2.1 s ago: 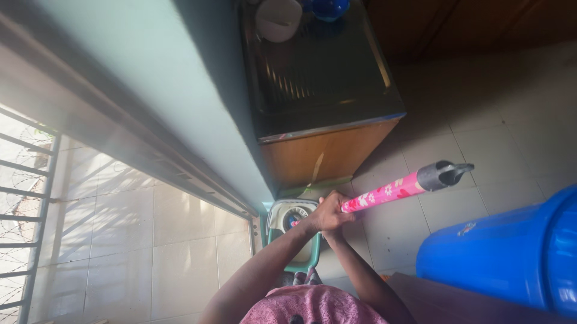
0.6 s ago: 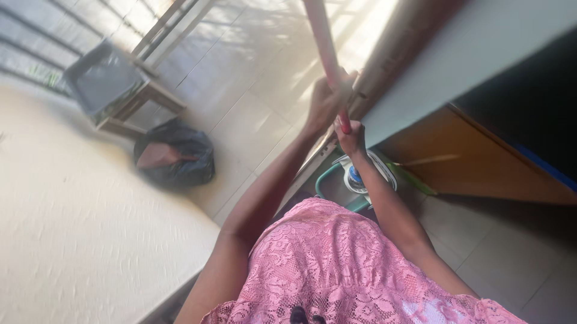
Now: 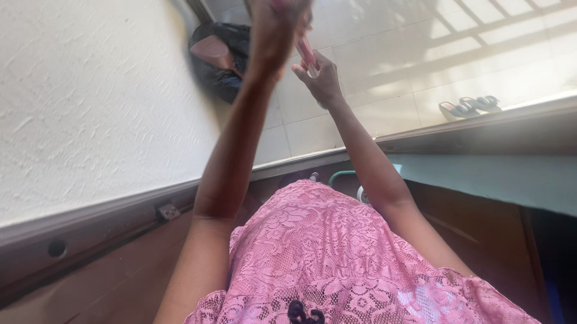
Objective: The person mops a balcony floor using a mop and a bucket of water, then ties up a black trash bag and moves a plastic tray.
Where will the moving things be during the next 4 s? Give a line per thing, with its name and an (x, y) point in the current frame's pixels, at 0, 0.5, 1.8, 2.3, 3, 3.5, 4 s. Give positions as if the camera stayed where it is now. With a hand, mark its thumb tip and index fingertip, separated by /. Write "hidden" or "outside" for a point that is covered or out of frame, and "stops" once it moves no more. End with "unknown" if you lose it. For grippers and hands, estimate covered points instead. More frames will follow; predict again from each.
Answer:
pink floral-handled string mop: (308, 59) (282, 108) (278, 89) (335, 88) (314, 79) (297, 104) (229, 112)
left hand: outside/(302, 20) (292, 118)/(291, 118) (285, 97)/(283, 99) (324, 87)/(322, 99) (320, 48)/(313, 67) (293, 72)/(289, 89) (237, 98)/(230, 92)
right hand: (297, 67)/(305, 68) (270, 117)/(278, 118) (266, 98)/(272, 93) (325, 90)/(331, 90) (302, 83)/(303, 84) (293, 105)/(295, 106) (219, 105)/(219, 98)

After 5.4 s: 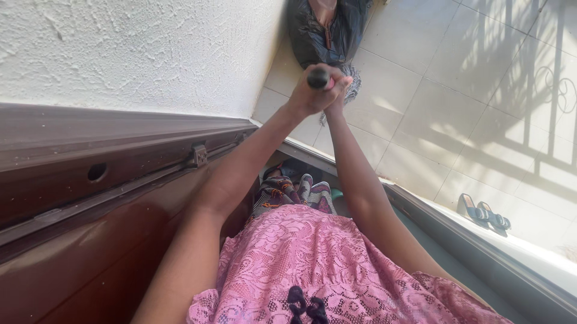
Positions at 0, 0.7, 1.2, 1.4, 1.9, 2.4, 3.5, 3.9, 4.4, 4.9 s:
pink floral-handled string mop: (332, 88) (303, 95) (360, 131) (372, 109) (363, 88) (400, 162) (389, 155) (413, 182) (359, 140) (365, 123)
left hand: (350, 78)/(341, 83) (335, 95)/(323, 97) (370, 128)/(368, 131) (386, 129)/(380, 129) (381, 106)/(373, 108) (417, 161)/(411, 164) (466, 182)/(444, 177) (457, 205)/(446, 202) (424, 169)/(410, 160) (463, 132)/(433, 134)
right hand: (332, 71)/(323, 67) (294, 92)/(293, 87) (354, 121)/(360, 128) (377, 97)/(378, 100) (359, 84)/(363, 84) (405, 152)/(407, 155) (394, 147)/(406, 140) (417, 173)/(413, 170) (364, 134)/(365, 127) (362, 123)/(366, 121)

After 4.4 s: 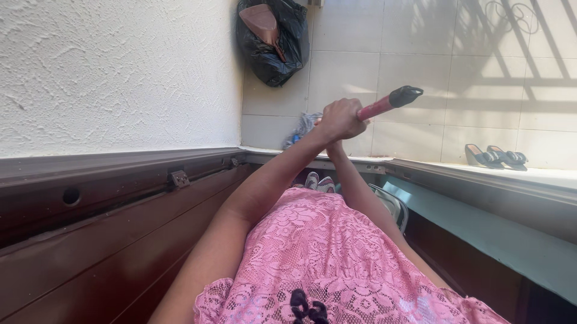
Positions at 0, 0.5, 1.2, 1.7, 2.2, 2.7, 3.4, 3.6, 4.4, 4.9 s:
pink floral-handled string mop: (326, 126) (321, 108) (359, 95) (220, 99) (202, 117) (203, 130) (236, 132) stops
left hand: (369, 122)/(357, 121) (368, 73)/(350, 87) (399, 48)/(394, 46) (185, 64)/(190, 66) (142, 99)/(156, 104) (185, 110)/(206, 117) (266, 66)/(264, 73) (275, 55)/(272, 59) (277, 59)/(275, 61) (279, 62)/(275, 66)
right hand: (321, 116)/(322, 110) (313, 107)/(316, 104) (351, 87)/(357, 91) (259, 127)/(261, 111) (359, 150)/(363, 143) (370, 146)/(374, 140) (349, 103)/(351, 98) (335, 82)/(336, 78) (279, 58)/(282, 51) (281, 59)/(283, 48)

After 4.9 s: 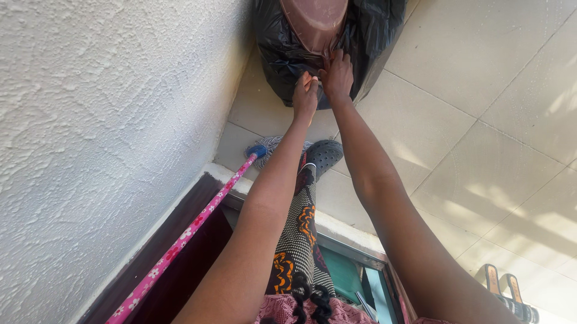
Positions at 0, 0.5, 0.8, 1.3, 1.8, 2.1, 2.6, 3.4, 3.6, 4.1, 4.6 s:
black trash bag: (329, 40) (329, 40) (329, 40) (329, 40) (326, 42) (327, 40) (335, 34) (361, 29) (398, 54) (507, 126) outside
brown plastic dustpan: (315, 22) (315, 26) (311, 29) (250, 104) (258, 110) (262, 108) stops
left hand: (315, 78)/(307, 72) (322, 71)/(307, 66) (327, 70)/(315, 64) (257, 147)/(256, 144) (263, 134)/(246, 143) (307, 55)/(266, 35) (327, 5)/(328, 1) (342, 13)/(335, 8) (370, 48)/(362, 44) (449, 118)/(441, 115) (566, 158)/(564, 151)
right hand: (321, 72)/(334, 57) (325, 68)/(329, 63) (326, 74)/(332, 74) (319, 117)/(324, 109) (367, 65)/(387, 61) (382, 57)/(389, 57) (389, 66)/(388, 66) (391, 61)/(386, 73) (434, 76)/(430, 83) (558, 160)/(556, 155) outside

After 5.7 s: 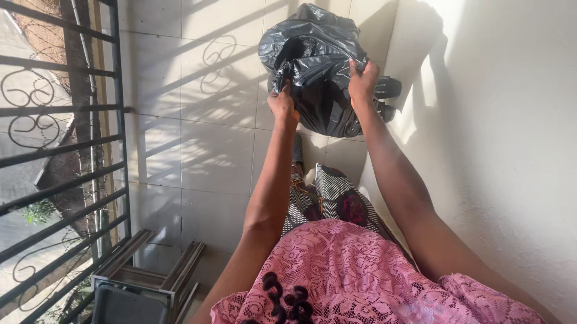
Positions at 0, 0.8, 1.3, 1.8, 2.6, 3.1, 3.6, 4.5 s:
black trash bag: (317, 70) outside outside outside outside outside outside hidden
left hand: (287, 80)/(288, 79) outside outside outside (319, 42)/(309, 22) (262, 125)/(241, 112) (209, 265)/(184, 278) outside
right hand: (351, 60)/(351, 56) outside outside outside (340, 52)/(346, 41) (352, 70)/(353, 61) (223, 219)/(220, 214) outside

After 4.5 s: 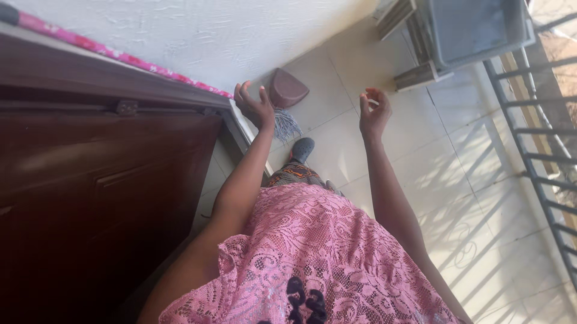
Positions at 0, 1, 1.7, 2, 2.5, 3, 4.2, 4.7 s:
brown plastic dustpan: (286, 90) (286, 90) (287, 91) (288, 91) (284, 89) (336, 91) (436, 319) outside
left hand: (264, 88)/(251, 84) (264, 125)/(256, 121) (273, 122)/(263, 116) (272, 122)/(262, 116) (275, 114)/(264, 110) (321, 109)/(310, 92) (444, 274)/(480, 285) outside
right hand: (364, 94)/(368, 91) (284, 112)/(284, 108) (274, 117)/(271, 115) (274, 118)/(272, 115) (284, 103)/(278, 98) (355, 107)/(363, 99) outside outside

